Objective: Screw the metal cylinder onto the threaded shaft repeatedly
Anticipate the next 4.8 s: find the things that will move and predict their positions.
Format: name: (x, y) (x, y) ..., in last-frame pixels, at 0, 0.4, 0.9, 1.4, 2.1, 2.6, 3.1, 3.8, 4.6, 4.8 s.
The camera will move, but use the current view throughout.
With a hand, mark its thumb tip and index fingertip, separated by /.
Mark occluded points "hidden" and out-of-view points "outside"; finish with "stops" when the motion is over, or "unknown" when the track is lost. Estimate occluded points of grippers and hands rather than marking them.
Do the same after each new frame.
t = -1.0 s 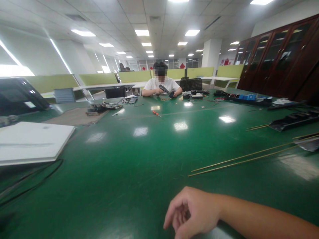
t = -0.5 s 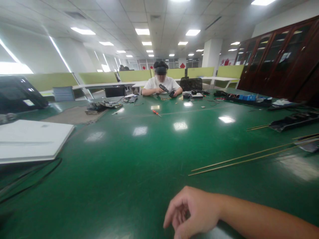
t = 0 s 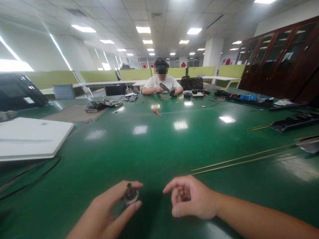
metal cylinder with threaded shaft: (131, 195) (165, 198) (167, 197) stops
left hand: (144, 203)/(145, 189) (164, 206)/(168, 199) (164, 208)/(168, 192) (166, 204)/(169, 190) (165, 207)/(169, 191) (166, 206)/(169, 193) (166, 207)/(169, 194) (166, 206)/(168, 193) stops
right hand: (171, 223)/(165, 198) (176, 209)/(167, 185) (176, 207)/(170, 197) (174, 206)/(169, 200) (173, 205)/(170, 201) (175, 206)/(171, 201) (175, 206)/(173, 202) (175, 205)/(174, 202) stops

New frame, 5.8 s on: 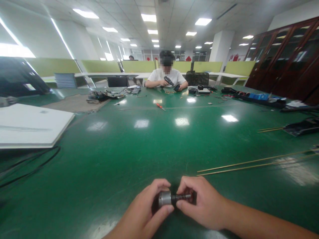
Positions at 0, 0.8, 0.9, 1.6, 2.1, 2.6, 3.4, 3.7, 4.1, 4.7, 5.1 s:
left hand: (168, 206)/(170, 189) (168, 205)/(171, 189) (168, 205)/(171, 190) (170, 203)/(173, 195) (170, 203)/(172, 195) (169, 202)/(172, 196) (168, 201)/(171, 195) (169, 202)/(172, 197) (169, 202)/(171, 196) stops

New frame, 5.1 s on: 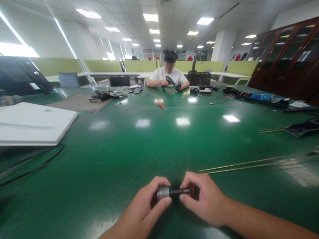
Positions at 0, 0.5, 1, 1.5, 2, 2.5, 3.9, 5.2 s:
right hand: (183, 200)/(185, 198) (184, 199)/(185, 197) (184, 199)/(185, 198) (184, 199)/(185, 197) (184, 198)/(185, 197) (184, 198)/(185, 197) (184, 196)/(187, 195) (187, 195)/(190, 193)

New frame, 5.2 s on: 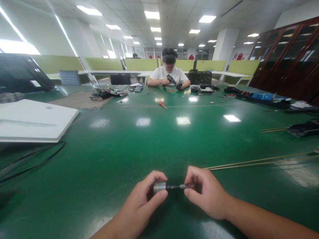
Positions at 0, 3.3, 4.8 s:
right hand: (187, 193)/(190, 191) outside/(166, 237) (177, 227)/(169, 202)

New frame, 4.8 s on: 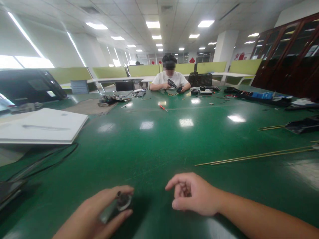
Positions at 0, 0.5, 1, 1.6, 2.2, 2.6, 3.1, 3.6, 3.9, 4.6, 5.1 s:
metal cylinder with threaded shaft: (123, 200) (170, 181) (173, 179) stops
left hand: (135, 210)/(141, 193) (167, 187)/(172, 175) (169, 184)/(174, 177) (169, 185)/(174, 177) (170, 185)/(174, 178) (170, 184)/(174, 179) (171, 183)/(175, 177) stops
right hand: (172, 211)/(167, 192) (184, 189)/(174, 172) (181, 189)/(175, 181) (179, 188)/(175, 184) (177, 187)/(176, 186) (176, 183)/(176, 186) stops

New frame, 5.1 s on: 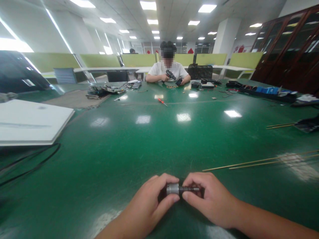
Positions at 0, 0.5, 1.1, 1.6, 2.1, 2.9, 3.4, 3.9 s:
metal cylinder with threaded shaft: (180, 189) (179, 189) (179, 187) (179, 187) (179, 187) (177, 186) stops
left hand: (175, 196)/(180, 186) (175, 196)/(179, 186) (175, 194)/(178, 186) (174, 195)/(178, 186) (174, 194)/(177, 185) (173, 193)/(177, 184) (172, 191)/(176, 182) (171, 191)/(175, 182)
right hand: (185, 195)/(185, 198) (185, 194)/(185, 198) (185, 193)/(186, 196) (186, 193)/(187, 196) (187, 192)/(190, 196) (187, 192)/(190, 195) stops

